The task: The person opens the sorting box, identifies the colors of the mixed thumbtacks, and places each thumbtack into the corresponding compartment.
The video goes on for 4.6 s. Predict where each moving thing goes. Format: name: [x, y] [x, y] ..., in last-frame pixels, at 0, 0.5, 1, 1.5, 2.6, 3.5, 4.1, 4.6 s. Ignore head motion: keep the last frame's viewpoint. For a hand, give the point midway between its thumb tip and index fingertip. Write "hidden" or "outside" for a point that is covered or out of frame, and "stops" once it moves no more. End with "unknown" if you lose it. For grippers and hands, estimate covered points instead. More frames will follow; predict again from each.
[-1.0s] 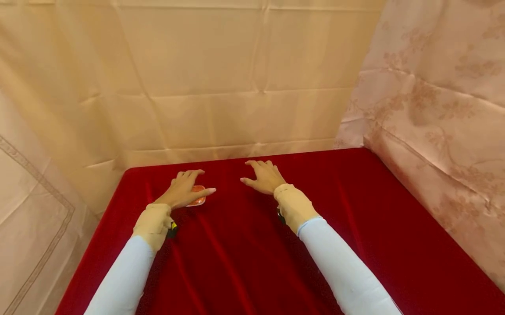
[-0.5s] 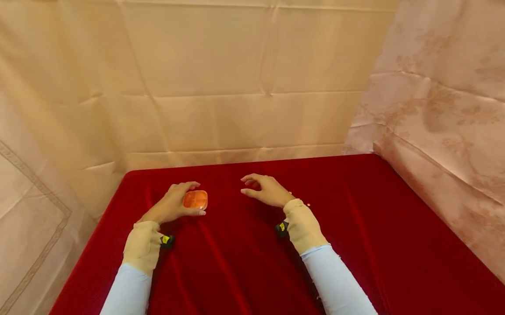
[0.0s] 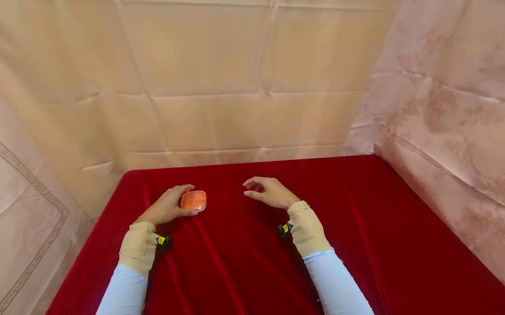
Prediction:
orange compartment box with clear lid: hidden [201, 202] [234, 211] [251, 220] [248, 222] stops

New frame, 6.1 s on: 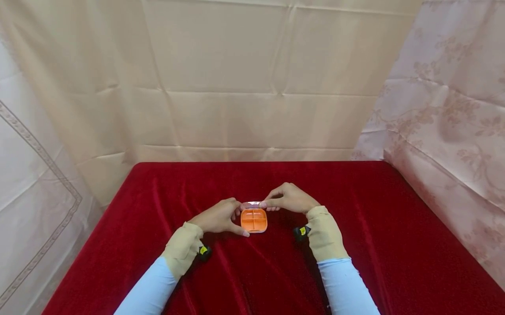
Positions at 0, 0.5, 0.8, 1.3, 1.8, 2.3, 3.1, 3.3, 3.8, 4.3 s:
right hand: [264, 206] [264, 203] [264, 200] [264, 200] [268, 198] [271, 199] [282, 196] [285, 195] [294, 196] [303, 196]

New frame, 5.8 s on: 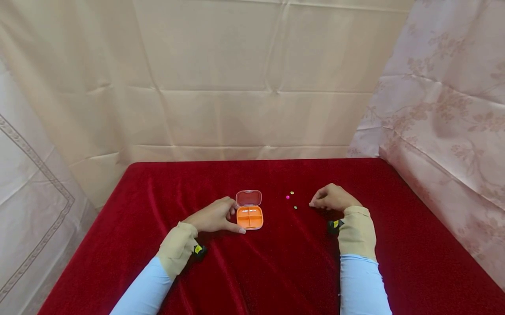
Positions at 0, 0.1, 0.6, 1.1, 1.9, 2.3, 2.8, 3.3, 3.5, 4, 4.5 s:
small dark thumbtack with metallic glint: [310, 206] [310, 206] [309, 201] [307, 191] [309, 185] [309, 185] [302, 189] [299, 191] [298, 193] hidden hidden
right hand: [312, 205] [312, 205] [311, 201] [307, 194] [311, 186] [309, 189] [304, 190] [302, 191] [300, 193] [297, 195] [293, 197]

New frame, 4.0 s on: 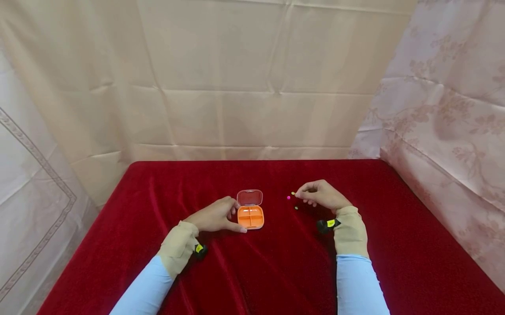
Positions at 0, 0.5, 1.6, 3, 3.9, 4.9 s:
right hand: [298, 196] [294, 197] [289, 200] [280, 203] [275, 206] [269, 209]

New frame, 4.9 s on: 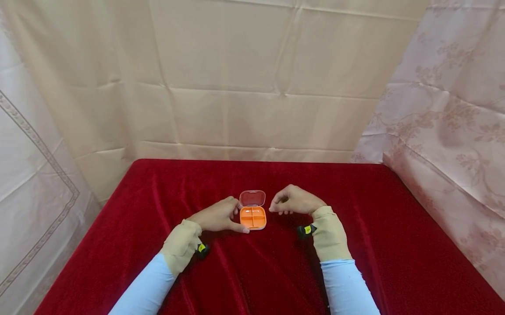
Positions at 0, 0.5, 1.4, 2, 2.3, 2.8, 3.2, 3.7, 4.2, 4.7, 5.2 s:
right hand: [272, 210] [267, 212] [262, 214] [256, 217] [252, 219] [251, 221] [250, 222] [249, 221] [249, 220] [252, 218] [256, 218]

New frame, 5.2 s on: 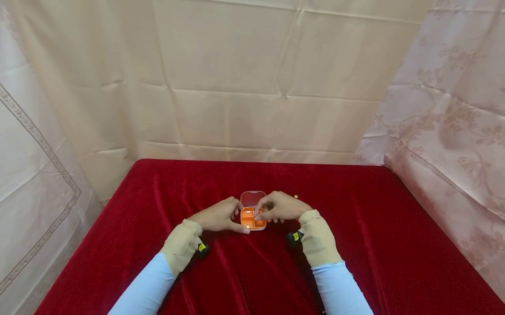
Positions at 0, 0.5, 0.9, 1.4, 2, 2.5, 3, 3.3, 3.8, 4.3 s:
right hand: [257, 219] [260, 217] [261, 216] [264, 214] [270, 210] [275, 208] [280, 206] [282, 205] [289, 204] [292, 204]

